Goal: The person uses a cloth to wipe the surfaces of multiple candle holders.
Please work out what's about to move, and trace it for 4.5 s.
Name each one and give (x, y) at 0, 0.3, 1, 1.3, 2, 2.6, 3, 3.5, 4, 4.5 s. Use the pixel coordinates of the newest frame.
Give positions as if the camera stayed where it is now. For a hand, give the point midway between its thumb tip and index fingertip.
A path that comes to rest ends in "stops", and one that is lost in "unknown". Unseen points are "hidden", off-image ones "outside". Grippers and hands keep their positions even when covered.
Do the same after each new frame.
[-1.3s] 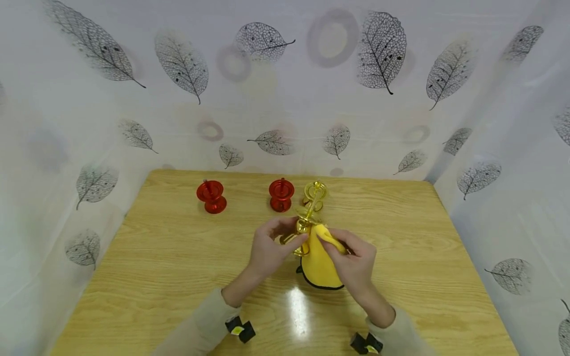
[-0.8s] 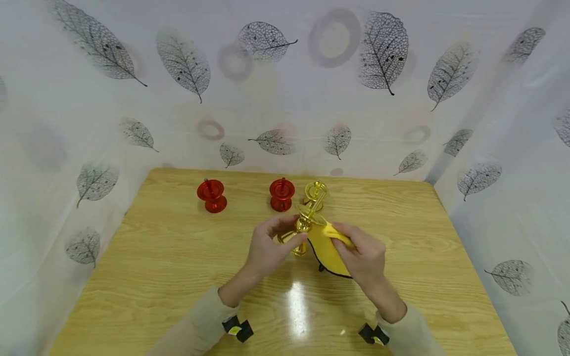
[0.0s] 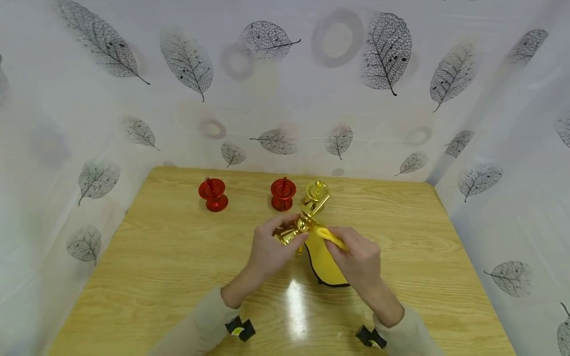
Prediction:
gold candle holder: (303, 224) (303, 225) (305, 232) (309, 240) (306, 245) (302, 247) (306, 255) (301, 250) (307, 258) (307, 255)
yellow cloth with black trim: (326, 257) (324, 262) (353, 257) (349, 242) (319, 228) (318, 232) (341, 254) (315, 234) (344, 261) (342, 257)
left hand: (304, 228) (305, 227) (304, 234) (307, 243) (307, 249) (304, 250) (304, 255) (304, 252) (304, 258) (304, 256)
right hand: (327, 234) (325, 235) (360, 235) (354, 221) (323, 245) (314, 262) (312, 250) (314, 260) (315, 246) (315, 248)

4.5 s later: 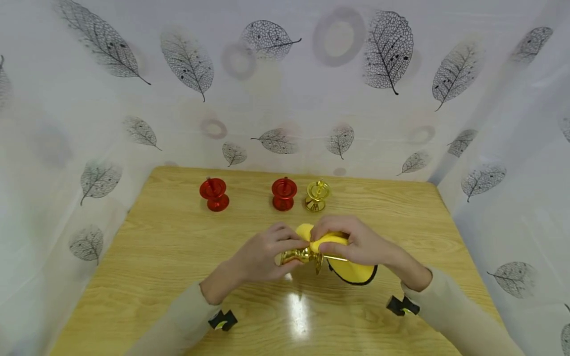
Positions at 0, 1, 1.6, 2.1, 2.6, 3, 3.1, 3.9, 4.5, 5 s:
gold candle holder: (307, 255) (309, 242) (309, 248) (304, 227) (296, 217) (298, 218) (299, 218) (301, 218) (303, 217) (306, 216)
yellow cloth with black trim: (343, 257) (336, 272) (336, 270) (331, 271) (330, 247) (329, 242) (329, 242) (320, 249) stops
left hand: (305, 257) (305, 245) (304, 248) (300, 228) (295, 222) (297, 220) (299, 221) stops
right hand: (316, 248) (323, 228) (322, 229) (321, 230) (326, 224) (327, 221) (326, 220) (319, 223) (326, 219) (330, 219)

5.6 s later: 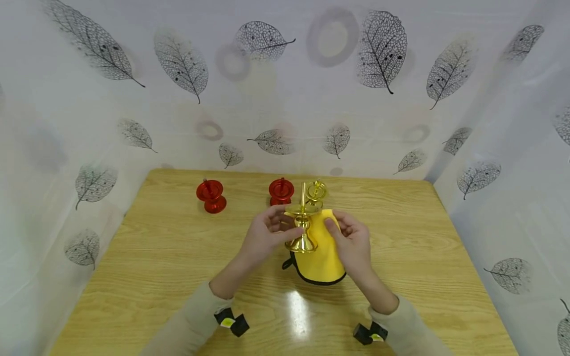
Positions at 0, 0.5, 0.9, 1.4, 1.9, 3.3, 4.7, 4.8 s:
right hand: (324, 218) (316, 223) (316, 226) (319, 220) (316, 227) (312, 234) (325, 226) (325, 227)

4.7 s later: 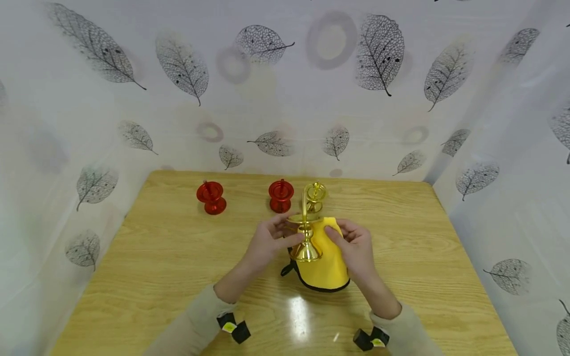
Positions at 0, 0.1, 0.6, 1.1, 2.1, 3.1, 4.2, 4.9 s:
gold candle holder: (305, 230) (305, 231) (303, 227) (299, 226) (301, 229) (252, 209) (245, 196) (247, 196)
yellow cloth with black trim: (325, 259) (325, 259) (321, 258) (318, 253) (323, 262) (342, 253) (351, 255) (351, 257)
left hand: (302, 225) (303, 227) (301, 222) (298, 221) (300, 224) (249, 208) (242, 196) (242, 206)
right hand: (324, 227) (324, 227) (315, 231) (314, 234) (317, 235) (341, 228) (353, 230) (352, 232)

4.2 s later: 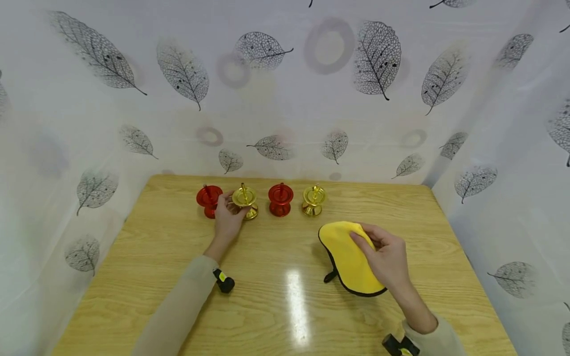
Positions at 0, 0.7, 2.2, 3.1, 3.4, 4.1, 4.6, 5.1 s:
red candle holder: (281, 199) (281, 199) (280, 198) (282, 202) (285, 209) (292, 226) (300, 233) (298, 239)
yellow cloth with black trim: (351, 258) (350, 260) (348, 261) (350, 259) (351, 257) (347, 254) (338, 258) (336, 262)
left hand: (241, 199) (242, 210) (277, 197) (282, 202) (286, 206) (298, 227) (307, 235) (307, 240)
right hand: (352, 233) (351, 234) (349, 235) (352, 233) (355, 231) (353, 226) (335, 223) (326, 228)

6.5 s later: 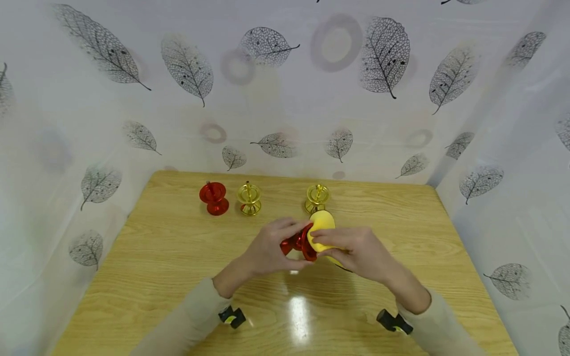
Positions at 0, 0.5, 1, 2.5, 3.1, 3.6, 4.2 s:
yellow cloth with black trim: (325, 234) (337, 254) (336, 260) (331, 257) (341, 263) (329, 255) (329, 264)
right hand: (317, 250) (325, 252) (311, 252) (314, 249) (333, 235) (317, 246) (312, 248)

